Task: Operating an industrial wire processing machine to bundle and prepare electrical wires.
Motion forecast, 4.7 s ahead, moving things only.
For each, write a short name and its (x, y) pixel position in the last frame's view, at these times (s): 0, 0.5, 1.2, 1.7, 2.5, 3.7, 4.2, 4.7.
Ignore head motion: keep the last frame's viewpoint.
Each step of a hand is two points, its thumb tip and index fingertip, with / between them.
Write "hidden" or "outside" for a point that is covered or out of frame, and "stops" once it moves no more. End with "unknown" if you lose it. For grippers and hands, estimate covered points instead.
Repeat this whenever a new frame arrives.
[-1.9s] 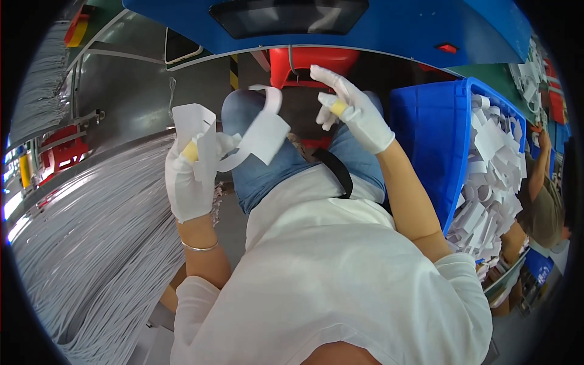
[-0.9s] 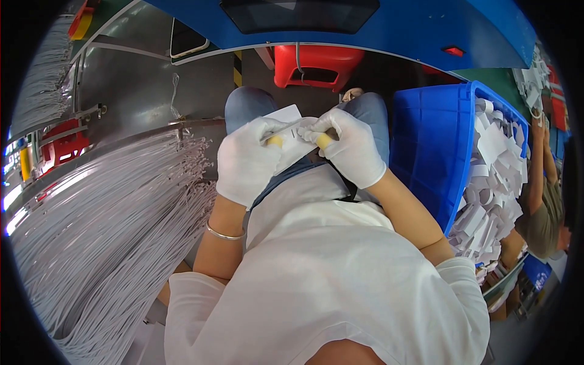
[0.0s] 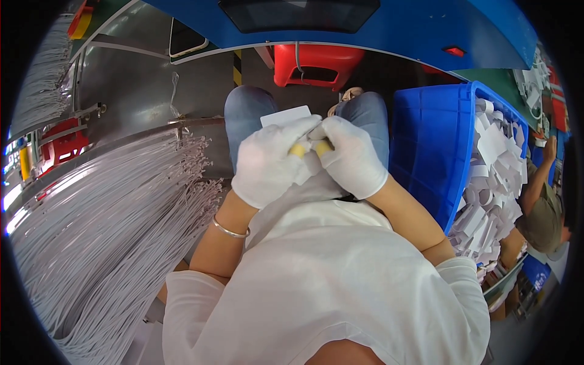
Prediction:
white cardboard sleeve: (294, 137) (314, 113) hidden hidden hidden hidden hidden hidden
left hand: (300, 146)/(309, 120) (304, 161)/(316, 144) unknown
right hand: (322, 140)/(319, 137) (362, 110)/(365, 101) unknown

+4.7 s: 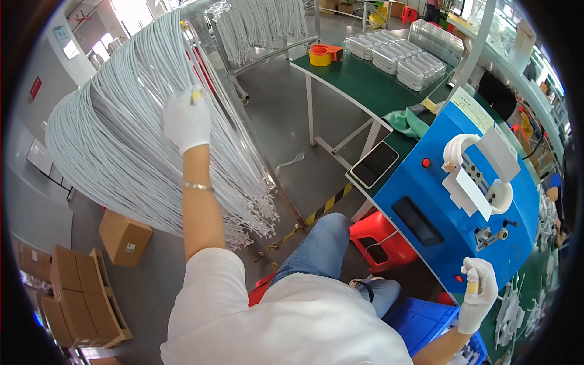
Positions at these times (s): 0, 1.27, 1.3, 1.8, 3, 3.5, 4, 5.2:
white cable: hidden (506, 266) (514, 278) (470, 256) (427, 236) (439, 294) (456, 289) (460, 316)
left hand: (199, 88)/(193, 90) (404, 170)/(406, 201) (449, 205)/(452, 234) (424, 151)/(426, 159) (446, 150)/(443, 148) (437, 154)/(432, 133) (371, 176)/(375, 162) (358, 284)/(366, 280)

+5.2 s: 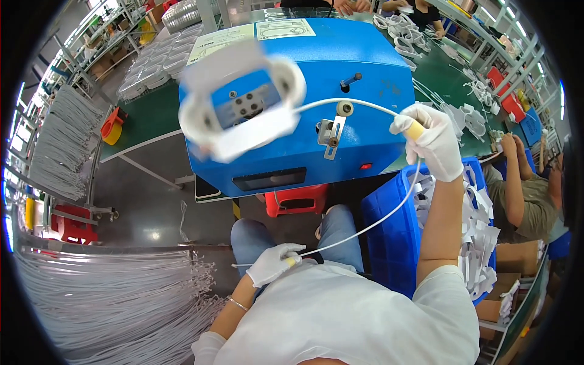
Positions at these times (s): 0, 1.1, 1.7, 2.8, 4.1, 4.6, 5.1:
white cardboard sleeve: (242, 99) (242, 99) (244, 103) (252, 95) (241, 98) (187, 146) (429, 116)
white cable: (401, 196) (295, 65) (249, 73) (250, 68) (236, 77) (190, 117) (426, 125)
left hand: (297, 259)/(301, 248) (248, 40)/(267, 37) (195, 88)/(199, 79) (217, 85)/(217, 62) (217, 146)/(234, 131) (213, 199)/(195, 123) (261, 262)/(255, 247)
right hand: (403, 121)/(403, 125) (270, 17)/(262, 6) (283, 77)/(269, 69) (263, 59)/(239, 57) (257, 79)/(252, 69) (263, 90)/(236, 69) (447, 154)/(448, 150)

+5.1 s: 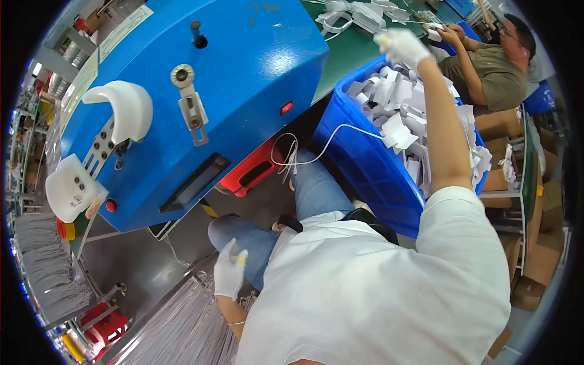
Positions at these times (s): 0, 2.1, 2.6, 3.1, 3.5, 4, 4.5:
white cable: (315, 157) (295, 219) (292, 221) (379, 198) (426, 195) (402, 174) (343, 176)
left hand: (244, 254)/(233, 241) (276, 258)/(276, 251) (231, 329)/(223, 310) (212, 277)/(209, 277) (274, 220)/(270, 222) (227, 289)/(222, 287) (220, 250)/(214, 238)
right hand: (380, 47)/(379, 43) (320, 136)/(293, 150) (344, 174)/(346, 174) (416, 178)/(407, 185) (555, 161)/(549, 151) (526, 109)/(518, 94) (429, 100)/(431, 95)

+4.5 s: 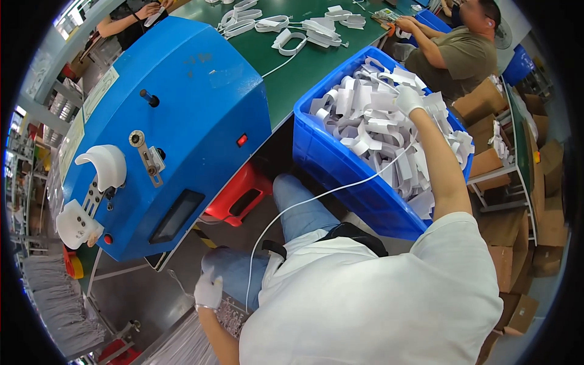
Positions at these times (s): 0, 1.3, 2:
white cable: (324, 193) (202, 268) (205, 260)
left hand: (217, 279)/(210, 269) (57, 216)/(54, 206) (59, 222)/(66, 204)
right hand: (394, 100)/(395, 94) (116, 130)/(115, 121) (111, 131)/(110, 136)

